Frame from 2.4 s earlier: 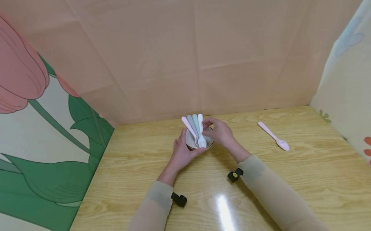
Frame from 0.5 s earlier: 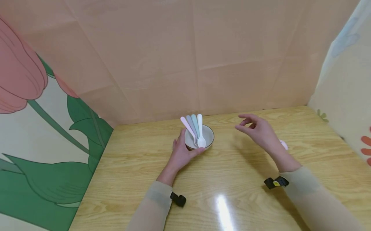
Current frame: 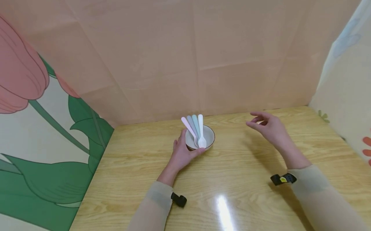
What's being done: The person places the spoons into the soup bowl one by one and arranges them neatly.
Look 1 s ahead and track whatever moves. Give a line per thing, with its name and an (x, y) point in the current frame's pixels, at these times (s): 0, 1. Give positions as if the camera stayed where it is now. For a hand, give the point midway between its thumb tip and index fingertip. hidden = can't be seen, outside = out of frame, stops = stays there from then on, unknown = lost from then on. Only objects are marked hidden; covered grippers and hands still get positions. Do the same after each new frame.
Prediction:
right hand: (255, 118) (272, 119)

